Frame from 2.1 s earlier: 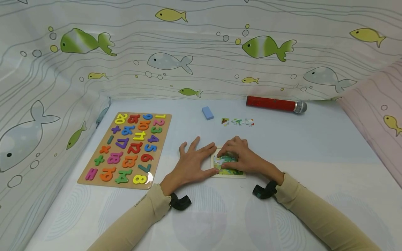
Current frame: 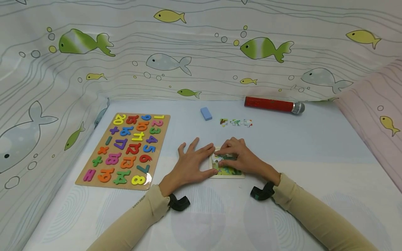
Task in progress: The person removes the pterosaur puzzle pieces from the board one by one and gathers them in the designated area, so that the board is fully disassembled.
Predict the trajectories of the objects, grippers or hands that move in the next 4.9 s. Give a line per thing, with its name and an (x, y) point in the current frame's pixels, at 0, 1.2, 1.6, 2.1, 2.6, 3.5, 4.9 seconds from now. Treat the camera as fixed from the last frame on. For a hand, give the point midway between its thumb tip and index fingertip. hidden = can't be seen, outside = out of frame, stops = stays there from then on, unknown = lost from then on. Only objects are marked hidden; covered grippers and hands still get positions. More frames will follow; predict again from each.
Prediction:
pale blue and white jigsaw piece: (219, 158) (226, 139) (225, 136) (225, 134) stops
right hand: (213, 161) (223, 140) (223, 138) (222, 136) (220, 134) (221, 133) (225, 143)

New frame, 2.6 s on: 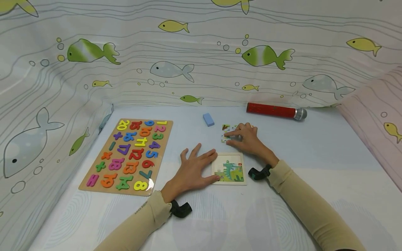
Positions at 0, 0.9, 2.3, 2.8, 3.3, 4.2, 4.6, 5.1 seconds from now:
right hand: (223, 140) (224, 139) (227, 149) (228, 164) (227, 167) stops

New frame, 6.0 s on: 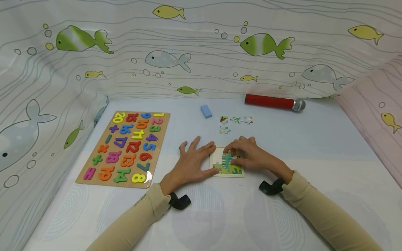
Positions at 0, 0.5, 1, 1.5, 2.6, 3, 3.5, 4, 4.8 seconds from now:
teal green jigsaw piece: (227, 160) (227, 159) (226, 159) (226, 158) (236, 142) (238, 139) (239, 134) stops
right hand: (224, 159) (221, 161) (221, 160) (221, 158) (232, 144) (234, 140) (235, 135) (234, 133) (236, 132)

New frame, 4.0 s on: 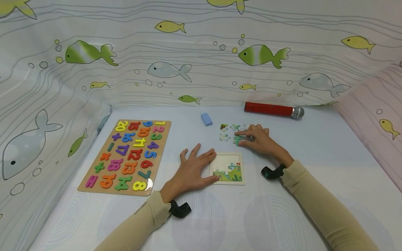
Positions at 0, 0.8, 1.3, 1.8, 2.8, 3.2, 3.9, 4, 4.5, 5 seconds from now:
right hand: (234, 140) (236, 139) (237, 140) (237, 139) (236, 137) (233, 146) (232, 164) (232, 165) (231, 169) (231, 170)

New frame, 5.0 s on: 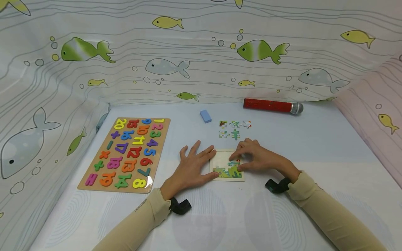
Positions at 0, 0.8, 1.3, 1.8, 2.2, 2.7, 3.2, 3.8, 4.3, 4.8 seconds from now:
blue-green jigsaw piece with red spot: (234, 164) (235, 163) (234, 163) (234, 162) (235, 159) (237, 154) (239, 150) (245, 145) (247, 139) (246, 136)
right hand: (231, 166) (230, 166) (231, 166) (230, 165) (231, 161) (234, 154) (237, 150) (243, 145) (245, 140) (245, 136)

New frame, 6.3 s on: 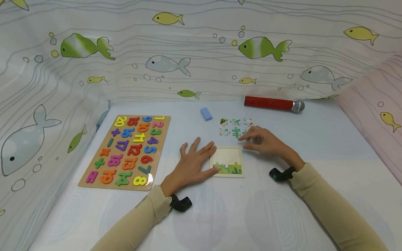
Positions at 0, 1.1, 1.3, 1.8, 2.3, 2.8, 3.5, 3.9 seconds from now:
left hand: (213, 158) (214, 160) (214, 160) (214, 160) (211, 156) (209, 151) (211, 154) (211, 155)
right hand: (238, 145) (224, 166) (221, 169) (217, 169) stops

